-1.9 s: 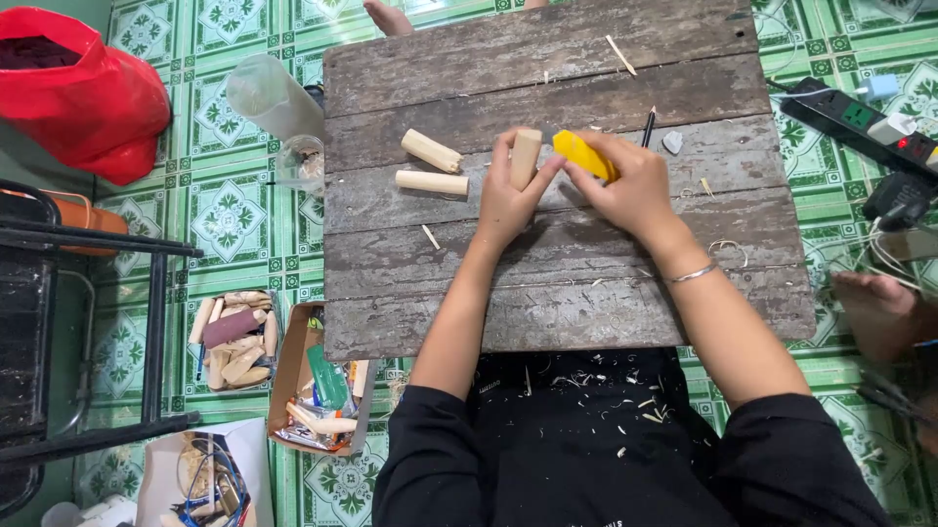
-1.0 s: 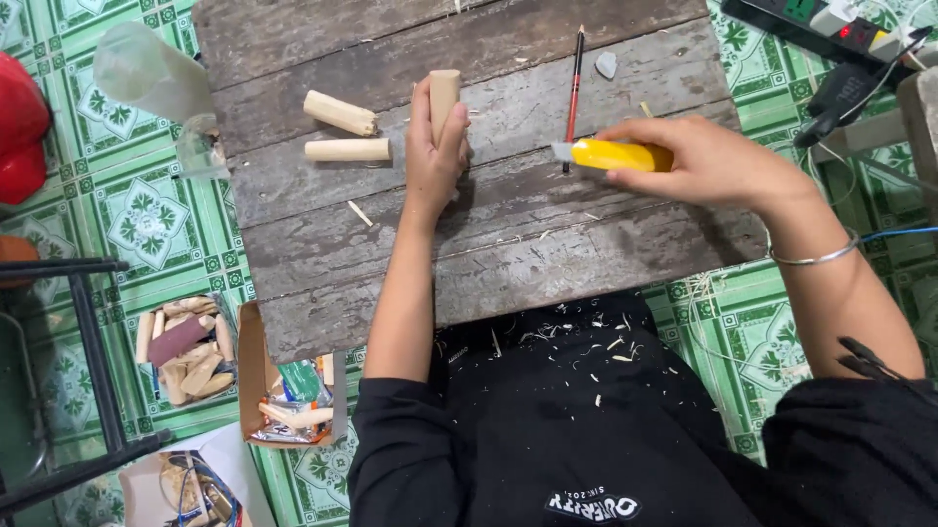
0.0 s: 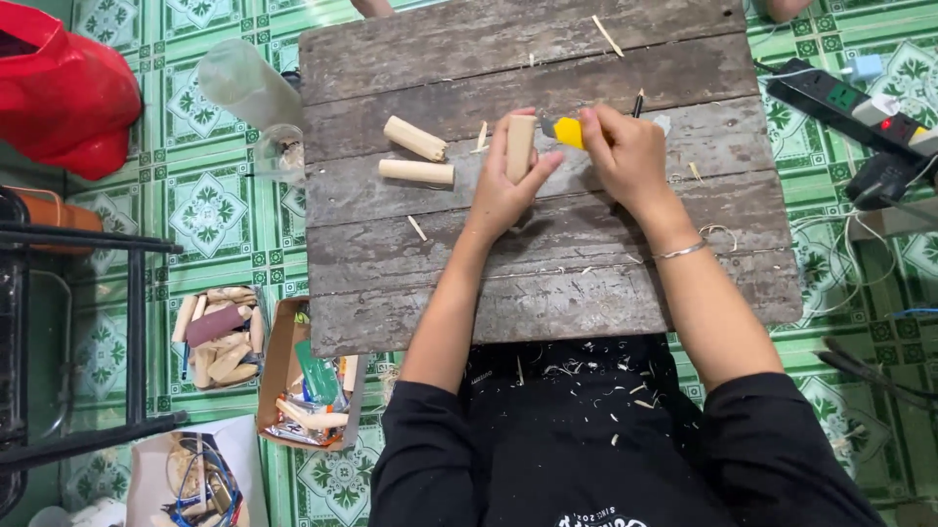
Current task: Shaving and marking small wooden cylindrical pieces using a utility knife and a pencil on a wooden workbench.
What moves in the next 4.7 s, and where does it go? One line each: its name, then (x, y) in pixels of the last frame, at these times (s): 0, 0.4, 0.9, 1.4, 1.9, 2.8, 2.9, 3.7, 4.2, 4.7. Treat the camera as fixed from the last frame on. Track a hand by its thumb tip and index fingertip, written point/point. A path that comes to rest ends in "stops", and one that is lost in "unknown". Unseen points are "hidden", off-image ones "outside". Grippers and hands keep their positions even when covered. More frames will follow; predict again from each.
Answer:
pale whittled wooden block: (519, 148) (523, 148) (521, 147) (521, 148) (520, 147) (520, 147) (521, 145) (544, 127) (545, 132) (543, 138)
yellow utility knife: (572, 133) (556, 146) (558, 146) (558, 147) (557, 147) (561, 138) (557, 142) (568, 126) (573, 133) (574, 133)
left hand: (558, 156)/(532, 110) (565, 159)/(539, 110) (565, 160)/(534, 108) (566, 162)/(537, 114) (568, 159)/(536, 110) (565, 153)/(537, 114) (567, 154)/(538, 109) (577, 135)/(556, 88) (583, 140)/(564, 97) (582, 141)/(561, 99)
right hand: (581, 116)/(594, 144) (570, 125)/(590, 155) (577, 123)/(593, 161) (576, 126)/(595, 161) (579, 123)/(595, 161) (585, 116)/(590, 157) (582, 120)/(588, 158) (593, 107)/(592, 135) (600, 113)/(594, 147) (602, 113)/(595, 150)

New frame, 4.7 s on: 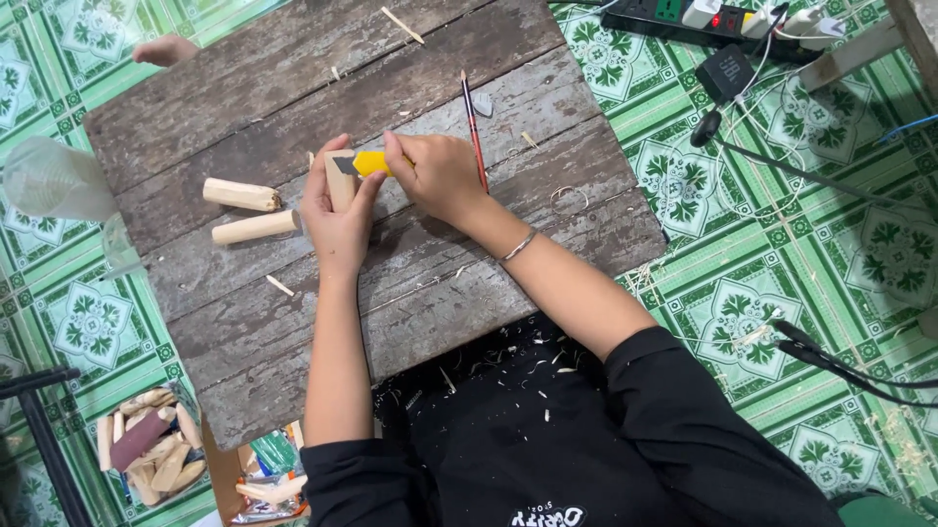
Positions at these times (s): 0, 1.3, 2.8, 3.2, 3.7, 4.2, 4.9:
pale whittled wooden block: (340, 181) (332, 204) stops
yellow utility knife: (372, 164) (368, 186) (383, 174) (378, 172) (381, 175) (372, 171) (379, 177)
left hand: (383, 170)/(341, 135) (375, 202)/(351, 184) (379, 195)/(350, 185) (370, 194)/(345, 186) (377, 196)/(346, 177) (369, 190)/(345, 182) (378, 198)/(346, 174)
right hand: (387, 138)/(407, 170) (373, 160)/(414, 191) (387, 148)/(425, 184) stops

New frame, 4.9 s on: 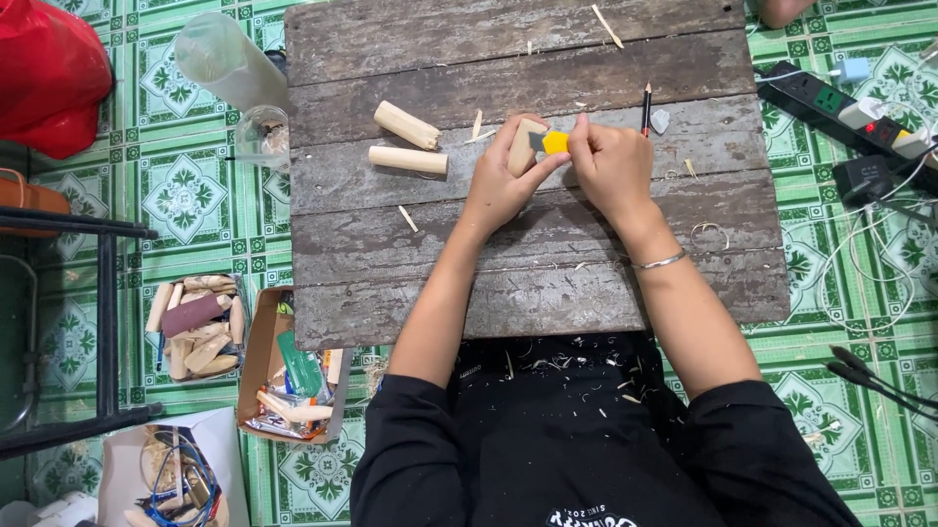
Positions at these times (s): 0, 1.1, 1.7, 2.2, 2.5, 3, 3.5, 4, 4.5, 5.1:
yellow utility knife: (557, 142) (562, 143) (571, 128) (557, 147) (557, 147) (556, 146) (558, 148) (560, 148) (561, 140) (622, 123)
left hand: (568, 157)/(546, 125) (567, 158)/(546, 120) (570, 152)/(541, 130) (516, 141)/(534, 116) (557, 161)/(538, 118) (564, 159)/(540, 120) (567, 161)/(543, 119) (568, 160)/(544, 123) (565, 154)/(544, 127) (514, 124)/(526, 95)
right hand: (578, 118)/(587, 167) (582, 116)/(594, 166) (598, 105)/(599, 156) (575, 121)/(588, 167) (576, 122)/(588, 165) (577, 124)/(590, 167) (582, 123)/(591, 166) (583, 120)/(594, 167) (587, 112)/(590, 162) (618, 96)/(608, 134)

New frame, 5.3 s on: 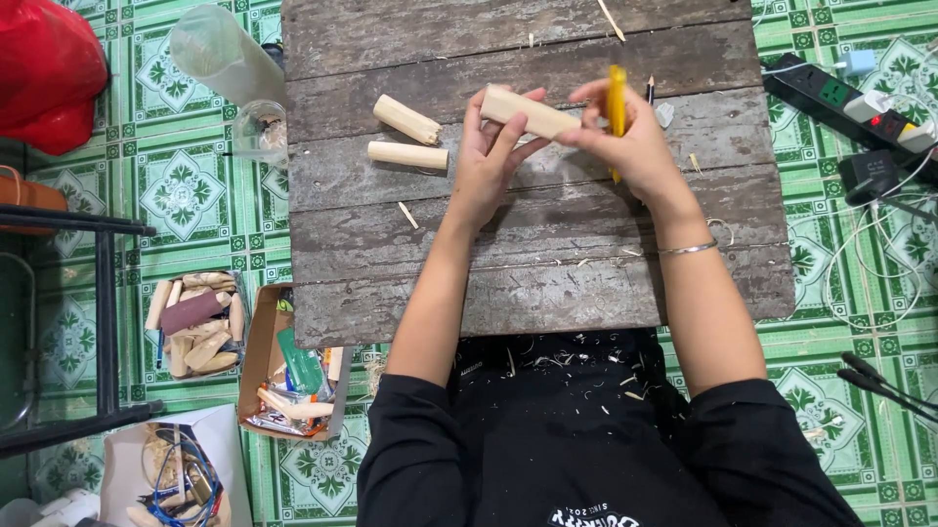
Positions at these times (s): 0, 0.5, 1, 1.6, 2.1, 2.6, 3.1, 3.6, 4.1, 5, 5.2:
pale whittled wooden block: (531, 114) (550, 108) (556, 109) (554, 114) (576, 123) (538, 116) (516, 117) (536, 129) (516, 125) stops
yellow utility knife: (617, 117) (624, 112) (626, 110) (620, 111) (625, 107) (594, 98) (601, 113) (603, 84) (563, 149) stops
left hand: (520, 121)/(509, 86) (531, 132)/(502, 81) (499, 113)/(503, 105) (509, 115)/(522, 101) (540, 154)/(546, 97) (529, 134)/(542, 102) (527, 140)/(506, 100) (539, 154)/(546, 109) (543, 162)/(518, 78) (544, 155)/(530, 87) (545, 155)/(529, 87)
right hand: (565, 141)/(572, 100) (575, 123)/(576, 88) (581, 121)/(581, 85) (580, 126)/(580, 88) (599, 105)/(581, 75) (608, 92)/(582, 114) (563, 133)/(564, 110) (611, 89)/(589, 101) (557, 163)/(555, 139) (552, 157)/(553, 127) (552, 157)/(553, 125)

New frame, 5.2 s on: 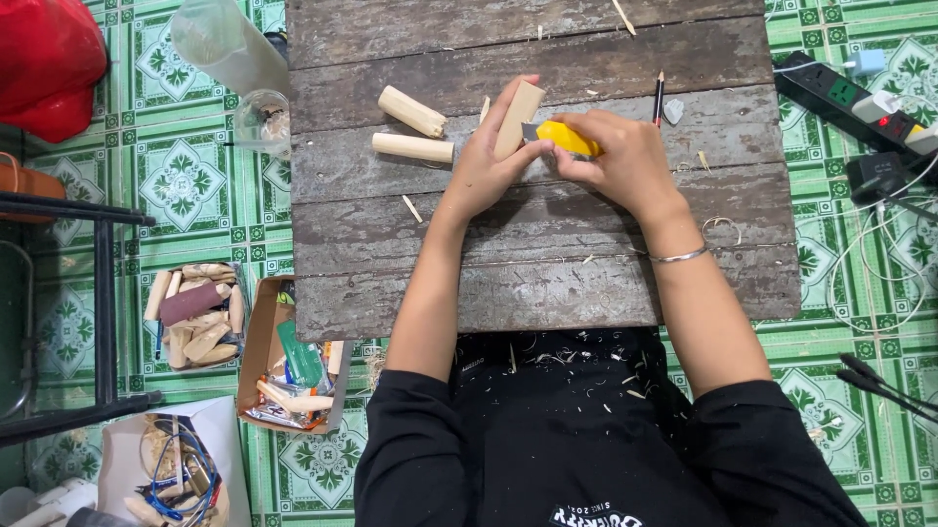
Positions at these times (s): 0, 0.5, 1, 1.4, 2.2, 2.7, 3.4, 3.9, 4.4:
pale whittled wooden block: (517, 120) (516, 120) (522, 119) (525, 122) (530, 122) (525, 125) (543, 105) (561, 119) (559, 145)
yellow utility knife: (567, 139) (567, 137) (576, 130) (577, 134) (621, 93) (647, 130) stops
red and black pencil: (658, 101) (658, 101) (658, 101) (658, 101) (658, 101) (654, 130) (651, 153) (746, 57) (659, 147)
left hand: (549, 150)/(535, 80) (549, 147)/(535, 85) (552, 143)/(539, 80) (553, 149)/(543, 85) (564, 141)/(546, 81) (515, 109)/(540, 97) (538, 131)/(531, 88) (554, 145)/(546, 103) (568, 166)/(574, 131)
right hand: (556, 152)/(558, 120) (556, 151)/(559, 116) (566, 144)/(567, 110) (567, 147)/(567, 116) (609, 97)/(614, 74) (588, 109)/(600, 91) (655, 92)/(673, 99) (699, 71)/(706, 19) (576, 122)/(593, 146)

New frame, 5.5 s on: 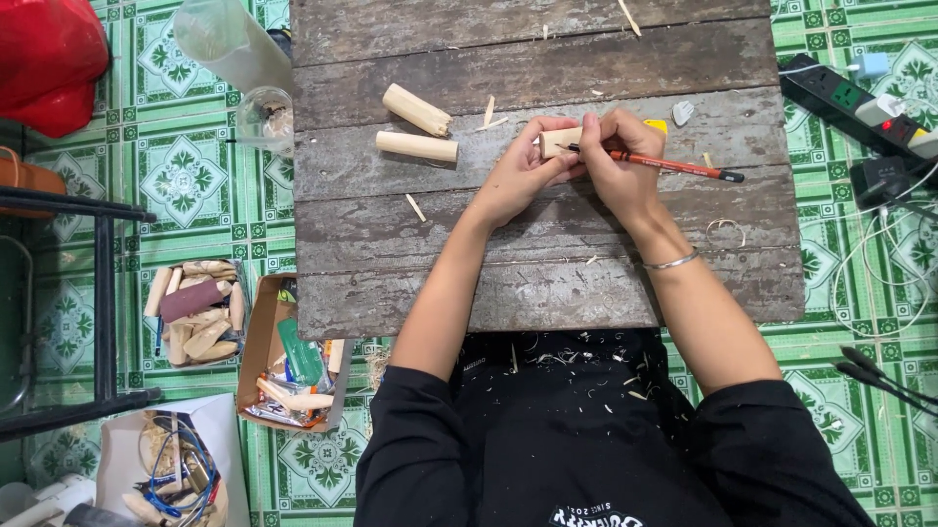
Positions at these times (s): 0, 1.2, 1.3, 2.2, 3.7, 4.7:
right hand: (590, 117)/(595, 152) (570, 127)/(583, 157) stops

